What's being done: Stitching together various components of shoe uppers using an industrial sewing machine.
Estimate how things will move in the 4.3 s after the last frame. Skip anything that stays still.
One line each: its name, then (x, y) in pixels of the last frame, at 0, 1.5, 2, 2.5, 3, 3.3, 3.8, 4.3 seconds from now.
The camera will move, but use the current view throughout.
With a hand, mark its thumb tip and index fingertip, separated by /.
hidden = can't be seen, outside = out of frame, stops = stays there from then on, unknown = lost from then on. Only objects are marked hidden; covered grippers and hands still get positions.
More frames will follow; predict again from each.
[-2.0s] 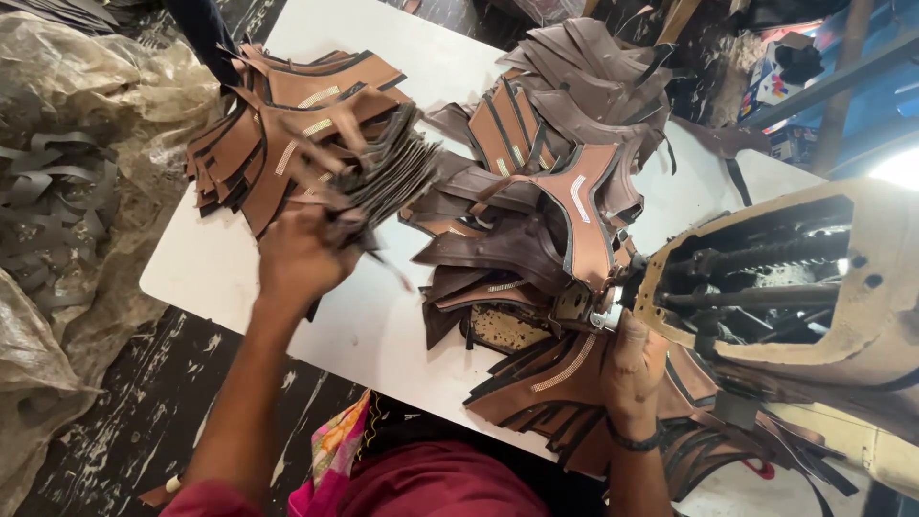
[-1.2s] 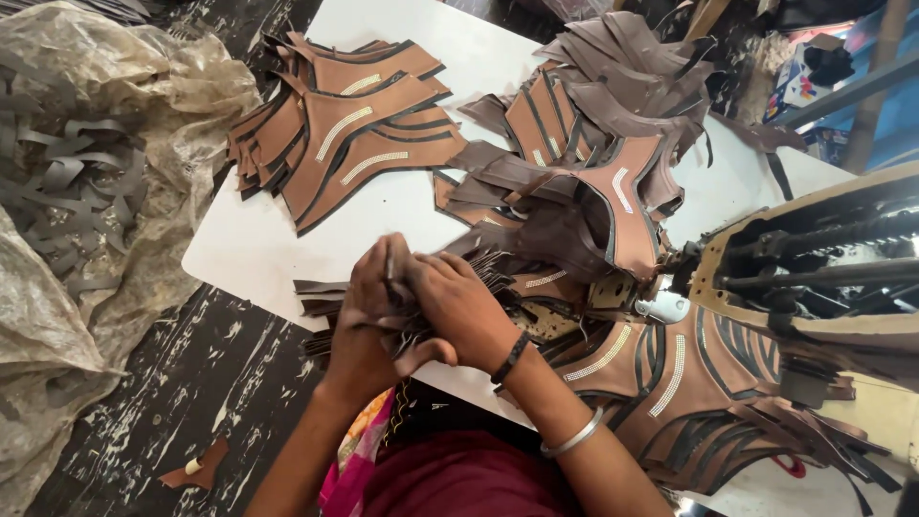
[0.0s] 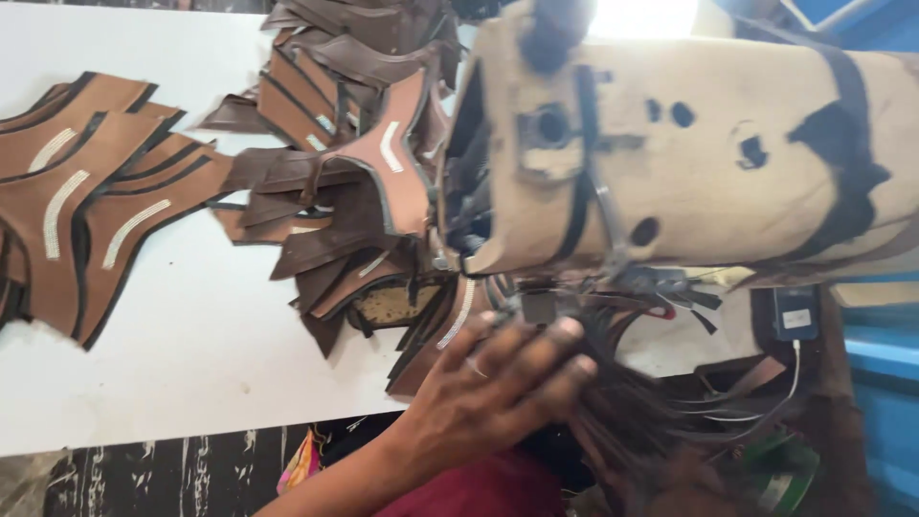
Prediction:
stack of brown shoe uppers: hidden (746, 440) (741, 434) (715, 425) (724, 433) (718, 438) (743, 430) (735, 434)
fanned pile of brown shoe uppers: (459, 337) (516, 357) (525, 366) (526, 365) (507, 356) (518, 343) (538, 358) (529, 365)
left hand: (551, 395)/(570, 354) (569, 363)/(565, 354) (506, 364)/(497, 342) (509, 323)/(491, 307) (576, 353)/(559, 341) (596, 332)/(599, 317) (548, 372)/(524, 318) (554, 352)/(548, 346)

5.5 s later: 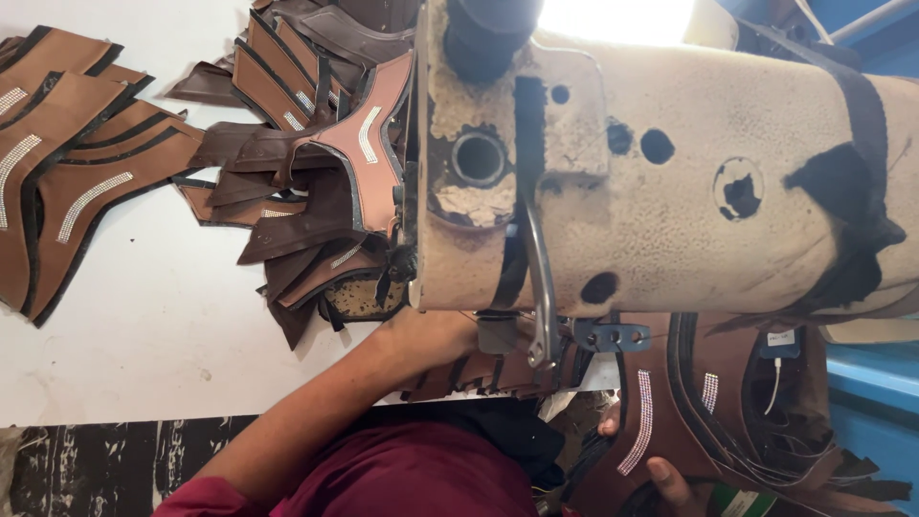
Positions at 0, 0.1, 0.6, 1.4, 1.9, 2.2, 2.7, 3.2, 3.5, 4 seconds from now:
fanned pile of brown shoe uppers: (481, 366) (481, 365) (485, 365) (489, 364) (475, 357) (474, 354) (459, 335) (476, 352) (470, 360) (451, 348)
left hand: (493, 348)/(494, 338) (485, 343)/(488, 335) (468, 340)/(474, 340) (497, 328)/(500, 320) (544, 344)/(555, 330) (558, 339)/(567, 329) (581, 333)/(588, 334) (527, 347)/(537, 334) (520, 348)/(536, 336) (521, 357)/(517, 335)
right hand: (655, 461)/(634, 398) (653, 461)/(639, 394) (654, 453)/(653, 387) (650, 462)/(646, 391) (650, 459)/(632, 401) (654, 454)/(639, 394) (656, 457)/(638, 392) (653, 467)/(634, 406) (643, 462)/(642, 390) (640, 461)/(641, 382)

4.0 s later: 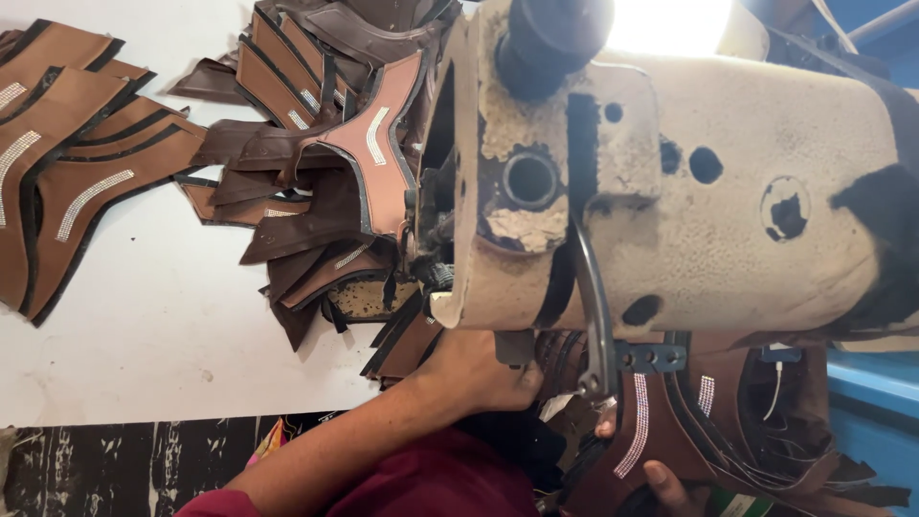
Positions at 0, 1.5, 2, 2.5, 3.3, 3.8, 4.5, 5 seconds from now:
stack of brown shoe uppers: (689, 424) (670, 391) (664, 394) (651, 393) (583, 409) (576, 396) (567, 399) (579, 400)
fanned pile of brown shoe uppers: (467, 359) (433, 378) stops
right hand: (654, 472)/(654, 392) (642, 446)/(640, 368) (631, 452)/(638, 370) (621, 460)/(607, 391) (556, 434)/(555, 418) (574, 431)/(574, 408) (613, 388)/(604, 378) (631, 374)/(624, 364)

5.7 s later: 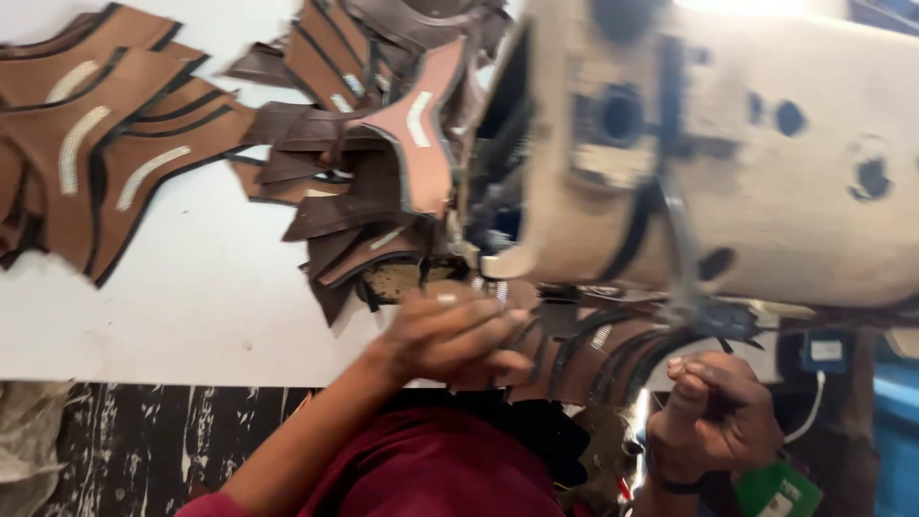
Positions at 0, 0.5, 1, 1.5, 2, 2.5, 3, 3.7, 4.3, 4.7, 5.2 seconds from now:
stack of brown shoe uppers: (98, 136) (106, 154) (190, 233) (141, 218) (109, 260) (334, 326) (303, 358) (369, 337) (379, 330) (355, 330) (312, 318)
loose pile of brown shoe uppers: hidden (79, 240) (157, 309) (154, 316) (174, 299) stops
left hand: (525, 350)/(495, 309) (52, 112)/outside (137, 230)/(34, 249) (200, 268)/(91, 266) (142, 310)/(92, 286) (324, 412)/(323, 367) (203, 412)/(211, 349) (412, 423)/(408, 375) (372, 441)/(364, 409) (320, 404)/(270, 314) (387, 402)/(349, 374)
right hand: (692, 368)/(698, 369) (680, 368)/(685, 371) (508, 394)/(521, 372) (516, 402)/(526, 381) (428, 405)/(439, 379) (343, 397)/(337, 367) (404, 421)/(405, 382) (393, 364)/(370, 326) (378, 431)/(378, 320) (369, 416)/(369, 308) (324, 431)/(325, 307)

